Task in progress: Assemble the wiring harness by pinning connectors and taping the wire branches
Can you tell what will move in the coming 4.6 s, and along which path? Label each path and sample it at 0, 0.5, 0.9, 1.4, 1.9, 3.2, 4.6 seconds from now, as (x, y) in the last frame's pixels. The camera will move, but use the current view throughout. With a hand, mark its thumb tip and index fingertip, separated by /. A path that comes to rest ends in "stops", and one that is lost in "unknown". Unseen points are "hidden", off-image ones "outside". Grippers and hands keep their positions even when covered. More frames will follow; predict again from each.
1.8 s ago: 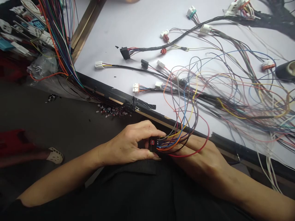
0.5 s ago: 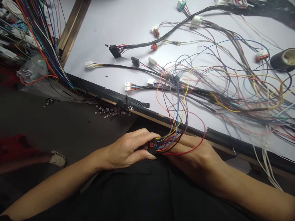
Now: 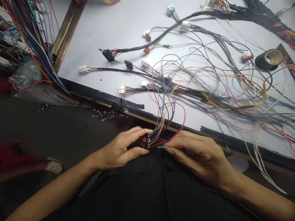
black wire with metal terminal: (161, 147) (161, 151) (157, 148) (159, 142) (158, 141) (158, 142) hidden
left hand: (145, 152)/(155, 133) (146, 155)/(157, 136) (146, 153)/(157, 134) (148, 150)/(156, 131) (152, 154)/(156, 131) (152, 147)/(153, 132) (153, 151)/(165, 137)
right hand: (171, 150)/(165, 152) (169, 152)/(160, 153) (167, 149)/(160, 153) (167, 144)/(163, 147) (165, 142)/(163, 147) (166, 143)/(162, 146) (165, 148)/(157, 148)

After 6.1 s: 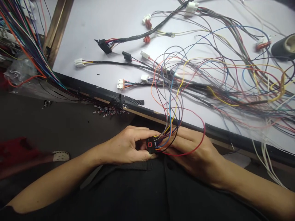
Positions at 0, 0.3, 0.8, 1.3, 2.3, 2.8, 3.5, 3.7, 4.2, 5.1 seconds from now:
black connector with colored wires: (151, 145) (145, 130) (165, 57) outside (179, 18) (181, 18) (185, 35) (189, 43) (187, 56) (188, 67)
black wire with metal terminal: hidden (170, 137) (190, 78) (215, 18) (198, 34) (197, 36) (210, 33) (212, 41) (215, 48) hidden
left hand: (155, 155)/(167, 139) (153, 142)/(158, 123) (184, 76)/(184, 43) (213, 8)/outside (199, 23)/(189, 19) (200, 25)/(194, 18) (194, 49)/(204, 28) (197, 58)/(215, 39) (193, 69)/(214, 50) (192, 82)/(224, 58)
right hand: (166, 147)/(165, 151) (179, 140)/(177, 143) (199, 80)/(195, 85) (223, 21)/(214, 28) (204, 36)/(199, 39) (206, 36)/(197, 43) (220, 31)/(212, 44) (223, 40)/(217, 53) (227, 46)/(219, 56) (209, 69)/(194, 74)

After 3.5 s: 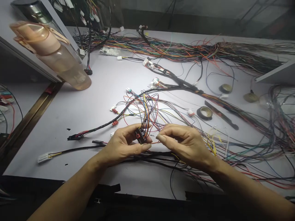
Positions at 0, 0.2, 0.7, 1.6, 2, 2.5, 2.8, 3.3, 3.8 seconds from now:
black connector with colored wires: (141, 136) (144, 145) (145, 155) (149, 162) (150, 162) (152, 156) (153, 155) (153, 154) (154, 152)
black wire with metal terminal: (155, 136) (157, 143) (159, 158) hidden hidden (163, 168) (163, 166) (163, 166) (163, 163)
left hand: (149, 148)/(152, 128) (152, 158)/(160, 139) (151, 171)/(163, 144) (155, 181)/(171, 151) (155, 182)/(169, 152) (157, 173)/(159, 151) (157, 171)/(159, 149) (156, 170)/(159, 147) (156, 168)/(159, 147)
right hand: (160, 137)/(159, 143) (164, 144)/(164, 151) (165, 157)/(164, 164) (163, 167)/(155, 171) (164, 171)/(150, 169) (167, 162)/(158, 163) (166, 161)/(158, 160) (167, 159)/(161, 160) (167, 157)/(161, 159)

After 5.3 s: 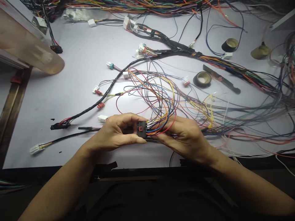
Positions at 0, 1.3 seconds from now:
right hand: (155, 133)/(151, 132) (119, 204)/(106, 174)

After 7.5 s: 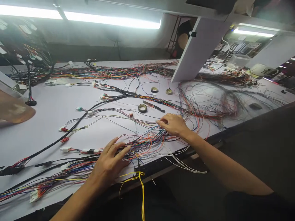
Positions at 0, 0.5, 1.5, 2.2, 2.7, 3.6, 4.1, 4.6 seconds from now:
thin gray wire with metal terminal: hidden (149, 125) (98, 127) (80, 153) (84, 155) (83, 154) (81, 157) (28, 168)
left hand: (125, 158)/(130, 148) (125, 159)/(131, 155) (120, 163)/(127, 154) (97, 159)/(103, 155) (96, 157)/(101, 155) (95, 158)/(101, 156) (88, 158)/(97, 154) (24, 170)/(39, 166)
right hand: (157, 121)/(161, 123) (149, 125)/(150, 127) (100, 126)/(103, 128) (146, 132)/(145, 131) (161, 130)/(168, 133) (147, 135)/(147, 131) (123, 151)/(121, 150) (68, 152)/(72, 147)

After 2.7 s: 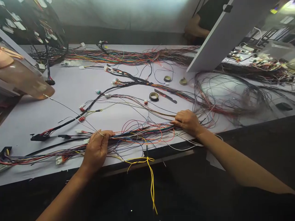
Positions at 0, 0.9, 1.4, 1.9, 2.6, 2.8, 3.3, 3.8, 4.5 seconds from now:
thin gray wire with metal terminal: (99, 132) (98, 132) (97, 133) (55, 135) (19, 162) (22, 164) (13, 176) (19, 177) (33, 166)
left hand: (109, 136)/(114, 135) (108, 136)/(113, 135) (103, 134)/(111, 133) (51, 136)/(62, 135) (40, 161)/(51, 169) (39, 169)/(54, 162) outside/(16, 180) (6, 181)/(23, 176) (7, 162)/(19, 146)
right hand: (172, 120)/(178, 123) (157, 122)/(157, 118) (134, 134)/(131, 133) (85, 128)/(88, 125) (3, 170)/(21, 170) (16, 169)/(20, 170) (20, 174)/(20, 177) (21, 176)/(21, 178) (39, 165)/(35, 169)

